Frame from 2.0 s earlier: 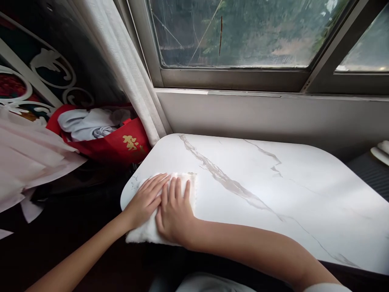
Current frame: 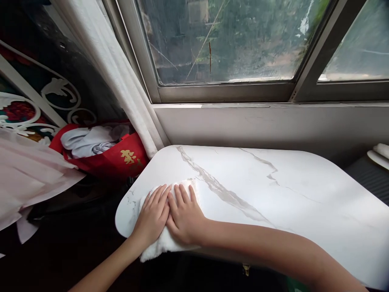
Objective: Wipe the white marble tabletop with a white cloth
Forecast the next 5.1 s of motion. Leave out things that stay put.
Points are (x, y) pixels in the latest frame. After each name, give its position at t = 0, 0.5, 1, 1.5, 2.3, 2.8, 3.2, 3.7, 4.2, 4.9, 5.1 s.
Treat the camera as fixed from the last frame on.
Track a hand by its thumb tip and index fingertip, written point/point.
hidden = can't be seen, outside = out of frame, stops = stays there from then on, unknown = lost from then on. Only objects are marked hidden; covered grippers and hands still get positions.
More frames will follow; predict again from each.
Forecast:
folded white wiping cloth: (168, 217) (187, 161) (193, 166) (218, 230) (222, 157) (237, 192) (273, 239) (250, 167) (257, 169) (316, 228) (304, 202)
left hand: (166, 202)/(173, 186) (186, 152)/(190, 148) (192, 156)/(195, 151) (214, 213)/(218, 190) (222, 149)/(223, 145) (236, 179)/(236, 169) (273, 224)/(271, 200) (251, 157)/(250, 152) (257, 160)/(255, 154) (320, 214)/(308, 192) (305, 186)/(297, 174)
right hand: (167, 215)/(169, 192) (187, 157)/(188, 149) (194, 161)/(194, 152) (219, 225)/(212, 198) (226, 152)/(223, 145) (240, 186)/(236, 172) (274, 230)/(273, 203) (252, 160)/(250, 152) (260, 164)/(256, 155) (319, 219)/(312, 195) (307, 189)/(296, 174)

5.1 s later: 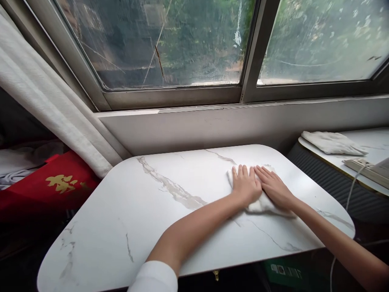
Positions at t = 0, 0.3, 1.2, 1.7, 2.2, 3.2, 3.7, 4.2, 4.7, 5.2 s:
folded white wiping cloth: (259, 191) (245, 162) (306, 225) (283, 187) (261, 158) (279, 211) (240, 164) (235, 160) (242, 210) (223, 209)
left hand: (257, 178)/(252, 167) (244, 153)/(243, 148) (309, 209)/(293, 190) (283, 173)/(276, 164) (259, 150)/(257, 146) (279, 197)/(273, 183) (240, 155)/(240, 150) (234, 152)/(232, 147) (241, 198)/(241, 183) (222, 191)/(219, 178)
right hand: (260, 179)/(252, 167) (247, 154)/(243, 148) (308, 217)/(297, 194) (285, 177)/(276, 167) (262, 152)/(256, 146) (282, 205)/(274, 184) (244, 158)/(239, 150) (238, 155)/(234, 148) (244, 206)/(241, 184) (221, 201)/(217, 181)

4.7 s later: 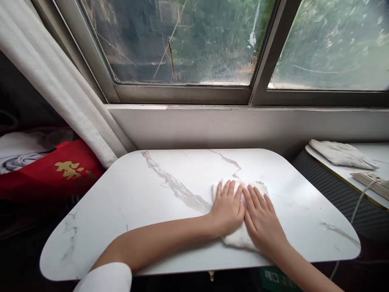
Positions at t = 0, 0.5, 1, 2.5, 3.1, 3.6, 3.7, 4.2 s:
folded white wiping cloth: (243, 213) (222, 210) (207, 160) (181, 186) (180, 161) (170, 199) (161, 217) (141, 205)
left hand: (243, 200)/(243, 186) (223, 192)/(221, 179) (207, 149)/(207, 147) (180, 175)/(181, 166) (179, 153)/(180, 148) (168, 185)/(172, 174) (158, 203)/(163, 187) (141, 191)/(147, 180)
right hand: (245, 209)/(243, 187) (221, 202)/(219, 182) (208, 155)/(207, 147) (184, 176)/(181, 166) (182, 153)/(180, 148) (170, 189)/(170, 175) (161, 208)/(159, 188) (138, 202)/(142, 180)

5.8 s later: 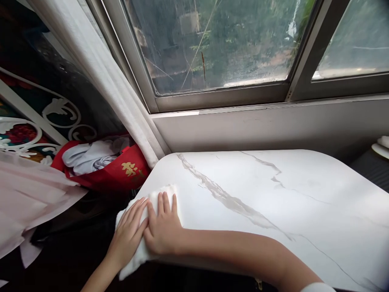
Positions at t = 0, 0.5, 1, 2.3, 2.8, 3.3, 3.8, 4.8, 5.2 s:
folded white wiping cloth: (147, 230) (153, 214) (174, 169) (207, 237) (205, 176) (217, 161) (231, 191) (247, 168) (249, 166)
left hand: (146, 216)/(150, 200) (152, 202)/(156, 189) (175, 162)/(178, 156) (204, 227)/(205, 202) (204, 167)/(205, 160) (216, 154)/(216, 149) (230, 180)/(228, 170) (246, 160)/(245, 154) (248, 159)/(248, 153)
right hand: (143, 226)/(150, 200) (156, 198)/(158, 191) (178, 160)/(178, 158) (208, 226)/(201, 205) (208, 165)/(205, 157) (221, 153)/(217, 149) (235, 177)/(229, 169) (250, 159)/(244, 153) (253, 158)/(247, 152)

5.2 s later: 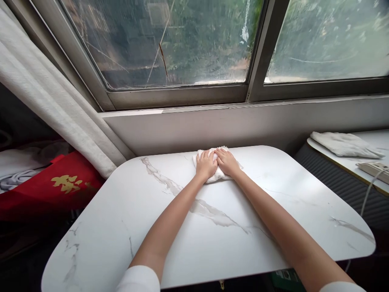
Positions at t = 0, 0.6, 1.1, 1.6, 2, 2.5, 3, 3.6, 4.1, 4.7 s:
folded white wiping cloth: (216, 165) (253, 247) (246, 200) (242, 161) (254, 177) (329, 237) (290, 181) (270, 158) (285, 179) (286, 225)
left hand: (215, 159)/(215, 152) (254, 234)/(248, 206) (246, 190)/(244, 176) (240, 154)/(239, 147) (254, 168)/(248, 158) (337, 226)/(314, 199) (292, 174)/(284, 162) (269, 151)/(264, 145) (287, 171)/(278, 161) (291, 214)/(281, 194)
right hand: (219, 157)/(214, 152) (254, 231)/(245, 205) (249, 188)/(243, 175) (243, 154)/(238, 147) (254, 168)/(248, 159) (329, 224)/(317, 201) (292, 171)/(281, 162) (271, 150)/(264, 146) (286, 171)/(278, 161) (290, 214)/(280, 192)

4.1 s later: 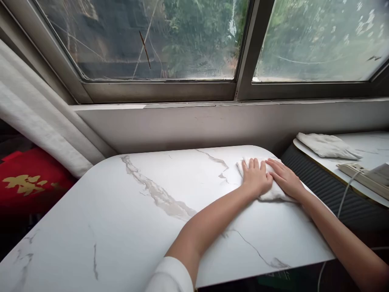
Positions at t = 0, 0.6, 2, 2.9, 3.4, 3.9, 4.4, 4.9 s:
folded white wiping cloth: (268, 180) (265, 228) (227, 198) (199, 169) (198, 164) (191, 231) (171, 211) (165, 165)
left hand: (270, 172)/(263, 162) (269, 216)/(262, 195) (228, 187)/(229, 175) (196, 157)/(197, 152) (195, 154)/(196, 149) (190, 214)/(193, 194) (168, 195)/(171, 182) (161, 153)/(165, 150)
right hand: (270, 171)/(263, 161) (269, 216)/(261, 194) (232, 190)/(232, 176) (200, 162)/(199, 153) (199, 158)/(198, 150) (193, 222)/(190, 198) (169, 202)/(169, 183) (164, 158)/(164, 151)

